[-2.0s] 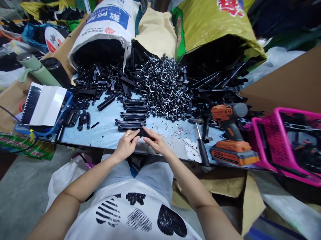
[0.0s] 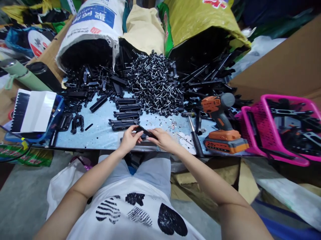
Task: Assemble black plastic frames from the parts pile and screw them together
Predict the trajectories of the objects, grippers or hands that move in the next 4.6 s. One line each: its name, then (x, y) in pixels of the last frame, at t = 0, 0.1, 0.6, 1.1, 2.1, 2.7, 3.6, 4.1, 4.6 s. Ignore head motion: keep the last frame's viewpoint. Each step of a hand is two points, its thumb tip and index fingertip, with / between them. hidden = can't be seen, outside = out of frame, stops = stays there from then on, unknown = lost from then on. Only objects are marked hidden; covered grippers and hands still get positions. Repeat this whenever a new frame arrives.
long black plastic channel: (146, 133) (148, 134) (140, 138) (131, 139) (139, 134) (139, 136) (131, 136) (142, 137) (152, 193)
short black plastic link: (136, 130) (139, 133) hidden hidden (130, 142) (130, 142) (128, 140) hidden hidden
thin black plastic arm: hidden hidden (148, 145) (148, 142) (161, 141) (161, 141) (161, 141) (156, 143) (165, 202)
left hand: (145, 132)/(141, 128) (144, 135)/(142, 129) (142, 142)/(143, 134) (145, 146)/(142, 138) (127, 124)/(129, 123) (126, 131)/(129, 132) (133, 142)/(129, 144) (142, 144)/(143, 135) (133, 183)/(146, 179)
right hand: (147, 138)/(147, 132) (149, 141)/(150, 138) (153, 147)/(157, 144) (154, 143)/(155, 141) (166, 120)/(165, 118) (151, 134)/(151, 136) (131, 138)/(126, 130) (153, 146)/(162, 141) (153, 179)/(137, 170)

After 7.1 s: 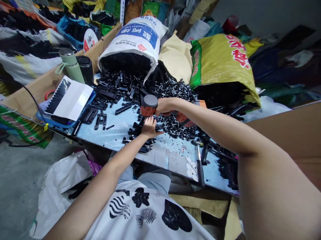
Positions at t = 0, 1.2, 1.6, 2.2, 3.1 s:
orange and grey cordless drill: (170, 109) (153, 135) (180, 121) (191, 112) hidden
left hand: (164, 132)/(155, 120) (160, 145)/(153, 132) (153, 135)/(147, 124) (149, 121)/(151, 116) (154, 146)/(148, 130)
right hand: (156, 118)/(159, 116) (142, 142)/(143, 138) (163, 125)/(163, 122) (175, 116)/(178, 115) unknown

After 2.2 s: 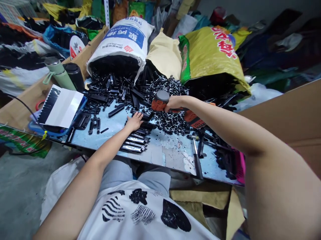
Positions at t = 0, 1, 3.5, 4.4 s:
orange and grey cordless drill: (179, 108) hidden (222, 151) (225, 151)
left hand: (143, 121)/(144, 116) (148, 145)/(143, 130) (147, 153)/(145, 149) (147, 152)/(143, 151)

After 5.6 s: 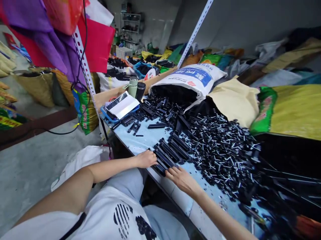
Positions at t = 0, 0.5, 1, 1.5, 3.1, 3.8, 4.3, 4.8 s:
bunch of black plastic frames: (168, 153) (168, 154) (169, 154) (165, 155) (92, 179) (93, 177) (93, 177) hidden
white woven sack: (83, 163) (83, 163) (83, 163) (83, 163) (83, 174) (88, 173) (89, 164) (90, 157)
short black plastic link: (137, 128) (137, 128) (137, 128) (137, 128) (137, 128) (137, 128) (137, 128) (150, 132)
short black plastic link: (132, 127) (132, 127) (132, 127) (132, 127) (132, 127) (132, 127) (132, 127) (147, 134)
left hand: (158, 165)/(153, 162) (157, 163)/(153, 161) (155, 164)/(156, 159) (151, 167)/(146, 169) (85, 166)/(81, 164) (79, 164)/(70, 160) (114, 146)/(113, 145) (151, 133)/(149, 126)
right hand: (170, 174)/(168, 174) (164, 178)/(167, 175) (165, 167)/(170, 168) (179, 147)/(180, 140) (100, 175)/(102, 169) unknown

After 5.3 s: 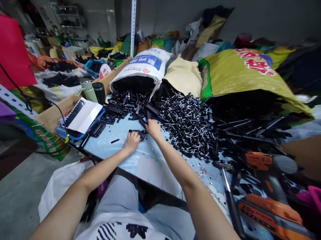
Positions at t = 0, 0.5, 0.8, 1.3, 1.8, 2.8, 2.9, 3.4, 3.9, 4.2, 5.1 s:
long black plastic channel: (143, 123) (164, 157) (171, 167) (171, 166) (173, 170) (174, 169) (174, 169) (173, 169) (168, 164) (169, 168) (163, 162)
short black plastic link: (132, 133) (141, 161) (139, 160) (139, 159) (140, 160) (141, 159) (142, 159) (141, 159) (140, 159) (144, 156) (154, 158)
left hand: (140, 139)/(140, 137) (138, 159)/(140, 156) (138, 160)/(138, 154) (138, 160)/(139, 156) (139, 161)/(140, 157) (140, 162)/(140, 157) (140, 162)/(140, 157) (140, 161)/(140, 157) (141, 162)/(141, 156) (144, 159)/(146, 156) (153, 160)/(154, 154)
right hand: (146, 125)/(149, 123) (166, 153)/(163, 151) (177, 177)/(182, 169) (178, 179)/(178, 174) (180, 180)/(180, 176) (180, 178)/(182, 175) (180, 178)/(182, 175) (179, 179)/(181, 175) (165, 164)/(171, 154) (164, 159)/(164, 154) (161, 162)/(161, 155)

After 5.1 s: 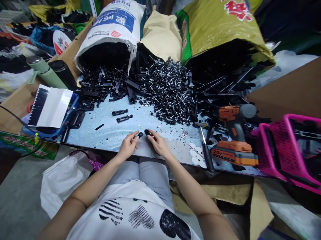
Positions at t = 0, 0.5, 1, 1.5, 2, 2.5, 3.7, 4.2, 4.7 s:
long black plastic channel: (149, 135) (148, 134) (151, 142) (144, 141) (138, 140) (137, 141) (143, 139) stops
short black plastic link: (139, 135) (143, 134) (141, 131) hidden hidden hidden (134, 147) (134, 147) hidden
thin black plastic arm: hidden hidden hidden hidden (156, 147) (157, 147) (164, 147) stops
left hand: (139, 136)/(140, 131) (143, 137)/(144, 130) (144, 141)/(152, 137) (140, 141)/(145, 138) (147, 143)/(149, 139) (151, 152)/(148, 138) (129, 130)/(131, 131) (129, 136)/(131, 139) (151, 148)/(150, 139)
right hand: (147, 136)/(147, 130) (148, 140)/(145, 129) (184, 107)/(182, 106) (200, 104)/(192, 102) (161, 151)/(161, 147) (155, 150)/(158, 147) (174, 127)/(170, 124) (159, 139)/(156, 140) (153, 142)/(149, 135)

